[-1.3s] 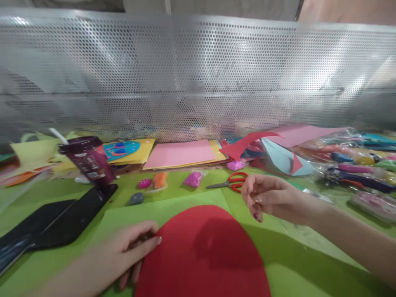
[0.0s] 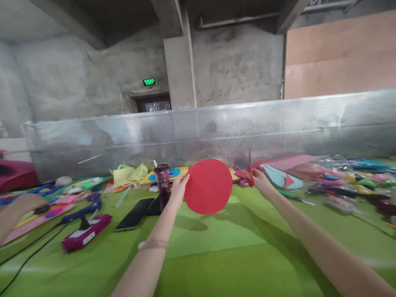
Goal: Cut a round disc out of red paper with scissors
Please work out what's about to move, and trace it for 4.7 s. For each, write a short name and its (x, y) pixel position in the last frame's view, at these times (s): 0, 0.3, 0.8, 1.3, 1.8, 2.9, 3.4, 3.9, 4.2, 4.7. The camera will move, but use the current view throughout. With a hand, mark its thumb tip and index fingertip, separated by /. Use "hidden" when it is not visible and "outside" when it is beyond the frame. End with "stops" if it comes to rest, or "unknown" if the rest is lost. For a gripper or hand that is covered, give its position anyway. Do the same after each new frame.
red paper disc: (208, 186) (214, 200) (210, 187) (205, 180) (208, 182) stops
red-handled scissors: (251, 172) (244, 180) (247, 182) (239, 184) stops
left hand: (190, 176)/(190, 175) (198, 181)/(199, 180) (194, 181)/(194, 181) (187, 177)/(187, 181) (189, 179)/(189, 183) stops
right hand: (242, 175)/(246, 176) (235, 181)/(236, 183) (238, 179)/(242, 186) (234, 189)/(236, 194) (232, 189)/(237, 197) (233, 191)/(237, 198) stops

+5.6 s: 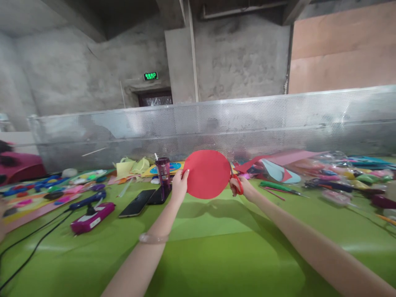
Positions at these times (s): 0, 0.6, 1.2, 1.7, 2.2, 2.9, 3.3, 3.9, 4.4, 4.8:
red paper disc: (207, 174) (206, 174) (206, 174) (206, 174) (206, 174) (206, 174) (206, 173) (205, 173) (200, 173) (191, 172)
red-handled scissors: (236, 177) (236, 177) (234, 177) (235, 177) (235, 177) (235, 176) (234, 177) (233, 177) (230, 178) (227, 180)
left hand: (188, 169)/(187, 175) (188, 169)/(187, 174) (188, 169)/(187, 174) (188, 169)/(187, 175) (188, 169)/(187, 175) (188, 169)/(187, 175) (188, 169)/(187, 174) (186, 169)/(187, 170) (182, 168)/(181, 167) (174, 167)/(172, 166)

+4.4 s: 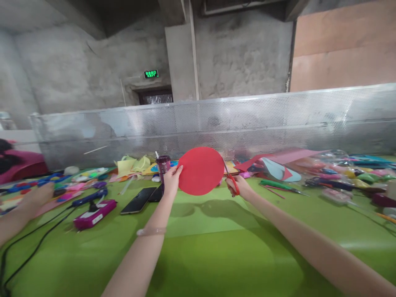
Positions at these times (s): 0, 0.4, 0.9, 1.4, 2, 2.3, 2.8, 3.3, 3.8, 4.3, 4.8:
red paper disc: (200, 171) (191, 170) (186, 167) (196, 174) (199, 174) (199, 175) (200, 175) (200, 175) (199, 175) (195, 175) (195, 179)
red-handled scissors: (230, 177) (228, 178) (231, 176) (231, 176) (229, 178) (229, 178) (229, 179) (229, 179) (228, 178) (228, 179) (236, 189)
left hand: (182, 166)/(182, 165) (175, 166)/(173, 165) (171, 165)/(170, 164) (179, 167)/(178, 166) (182, 167)/(181, 166) (182, 167)/(182, 166) (182, 167)/(182, 166) (183, 168)/(182, 166) (182, 167)/(181, 166) (179, 167)/(178, 166) (182, 168)/(181, 168)
right hand: (225, 181)/(231, 187) (223, 181)/(230, 189) (227, 182)/(235, 189) (226, 180)/(232, 186) (226, 184)/(231, 190) (225, 184)/(230, 190) (225, 184)/(229, 189) (225, 184)/(229, 189) (225, 183)/(230, 189) (223, 183)/(229, 190) (230, 193)/(239, 199)

